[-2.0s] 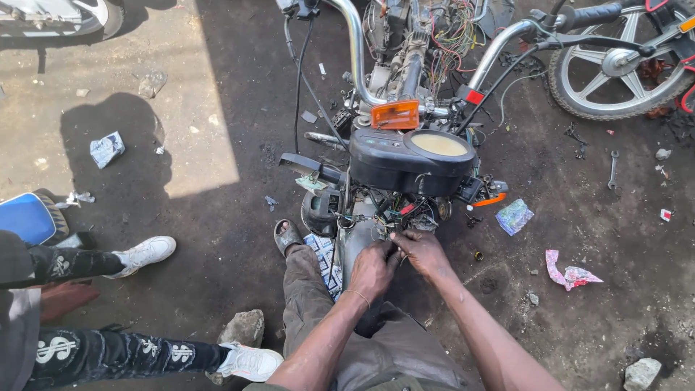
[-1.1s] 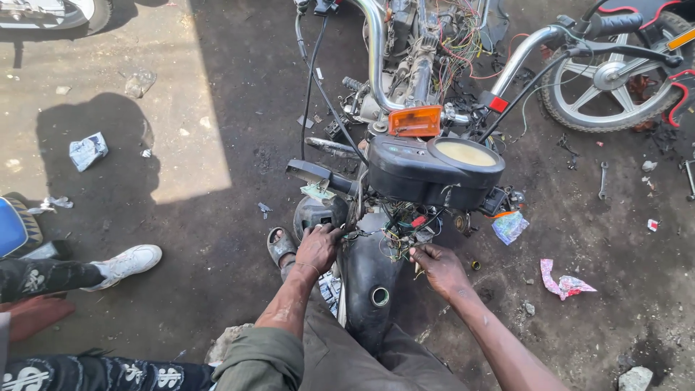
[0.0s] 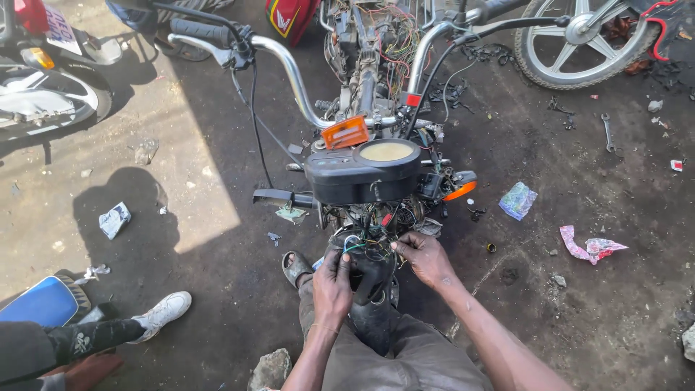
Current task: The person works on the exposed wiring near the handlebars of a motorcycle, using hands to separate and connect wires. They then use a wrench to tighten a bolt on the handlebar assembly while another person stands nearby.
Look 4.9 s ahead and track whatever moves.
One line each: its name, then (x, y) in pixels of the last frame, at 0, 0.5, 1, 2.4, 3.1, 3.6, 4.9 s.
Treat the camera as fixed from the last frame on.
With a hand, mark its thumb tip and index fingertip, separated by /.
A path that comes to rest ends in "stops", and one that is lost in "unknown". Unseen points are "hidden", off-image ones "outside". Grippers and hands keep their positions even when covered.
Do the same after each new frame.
black headlight housing: (363, 276) (360, 273) (380, 281) (372, 259) (376, 260) (370, 262) (364, 266)
left hand: (345, 255)/(348, 270) (339, 251)/(334, 249) (365, 261)/(362, 249) (379, 224)/(369, 222) (371, 217)/(372, 217) stops
right hand: (393, 245)/(400, 253) (391, 258)/(395, 261) (393, 277)/(392, 274) (383, 218)/(386, 231) (380, 213)/(385, 218) (378, 212)/(385, 213) (386, 220)/(379, 209)

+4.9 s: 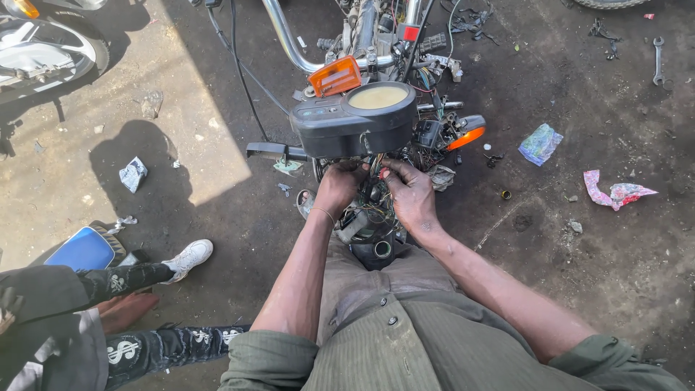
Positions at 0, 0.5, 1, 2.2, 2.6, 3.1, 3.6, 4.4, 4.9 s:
right hand: (385, 174)/(379, 162) (383, 176)/(379, 164) (383, 161)/(383, 159) (381, 159)/(382, 156) (380, 164)/(383, 158) stops

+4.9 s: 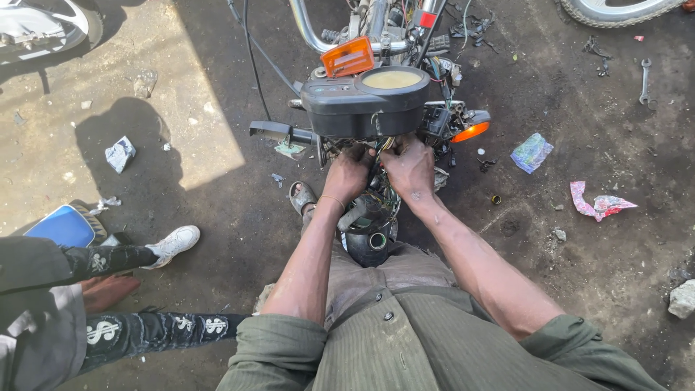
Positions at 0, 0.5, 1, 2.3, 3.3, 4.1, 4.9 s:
black headlight housing: (366, 211) (365, 211) (363, 206) (360, 194) (372, 205) stops
left hand: (372, 149)/(372, 156) (370, 150)/(371, 159) (363, 162)/(371, 153) (363, 186)/(367, 189) (369, 189)/(365, 189) (353, 184)/(354, 184) (355, 191)/(361, 186)
right hand: (388, 151)/(386, 154) (395, 144)/(396, 144) (403, 153)/(400, 152) (403, 153)/(398, 151) (397, 197)/(390, 187) stops

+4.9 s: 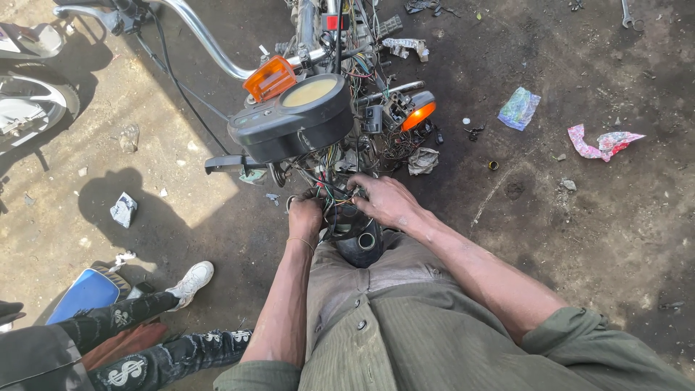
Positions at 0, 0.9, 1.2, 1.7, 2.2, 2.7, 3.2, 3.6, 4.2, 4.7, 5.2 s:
black headlight housing: (340, 211) (342, 212) (347, 212) (346, 205) (345, 194) (350, 189) hidden hidden hidden hidden hidden
bundle of coloured wires with red connector: (331, 184) (331, 188) (332, 186) (336, 184) (341, 182) (348, 181) (355, 176) (351, 182) (345, 188) (345, 188) (345, 195)
left hand: (325, 202)/(331, 196) (326, 218)/(326, 218) (319, 212)/(317, 210) (313, 186)/(318, 192) (326, 181)/(323, 196) (341, 173)/(340, 175) (352, 172)/(357, 169) (345, 176)/(345, 173) (326, 182)/(337, 186) (327, 182)/(334, 178) (322, 194)/(329, 186)
right hand: (357, 200)/(351, 191) (358, 199)/(351, 188) (361, 202)/(354, 191) (363, 201)/(352, 183) (363, 182)/(357, 180) (362, 170)/(366, 179) (352, 163)/(349, 164) (352, 164)/(349, 162) (355, 173)/(347, 168) (354, 169)/(346, 165) (352, 165)/(359, 170)

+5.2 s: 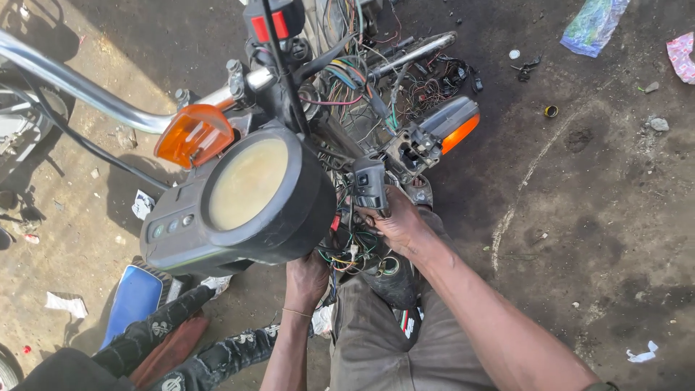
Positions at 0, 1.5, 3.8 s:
bundle of coloured wires with red connector: (345, 241) (346, 244) (354, 266)
left hand: (317, 238)/(325, 224) (317, 234)/(329, 236) (355, 267)/(350, 276)
right hand: (349, 203)/(359, 210) (340, 220)/(345, 215) (364, 236)/(363, 237)

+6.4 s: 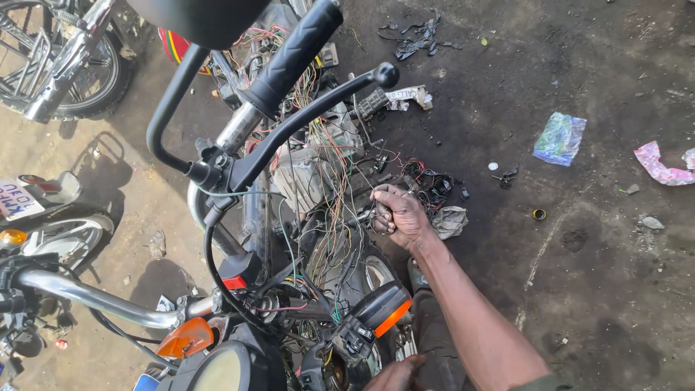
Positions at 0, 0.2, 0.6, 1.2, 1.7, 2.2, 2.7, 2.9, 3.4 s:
long loose harness wires: (340, 223) (346, 217) (354, 190) (346, 204) (346, 208) (344, 201) (346, 203) (348, 207) (355, 209)
left hand: (425, 377)/(430, 363) (463, 360)/(453, 326) (354, 189)/(350, 191) (352, 198)/(354, 199) (348, 204)/(351, 194) (352, 207)/(356, 199) (345, 212)/(353, 208) (345, 214)/(353, 214) (361, 216)/(355, 213)
right hand: (374, 196)/(373, 196) (373, 193)/(371, 192) (360, 190)/(358, 187) (402, 208)/(400, 180) (379, 216)/(364, 209) (357, 199)/(351, 200) (357, 203)/(355, 207) (361, 209)/(356, 210) (368, 215)/(362, 216)

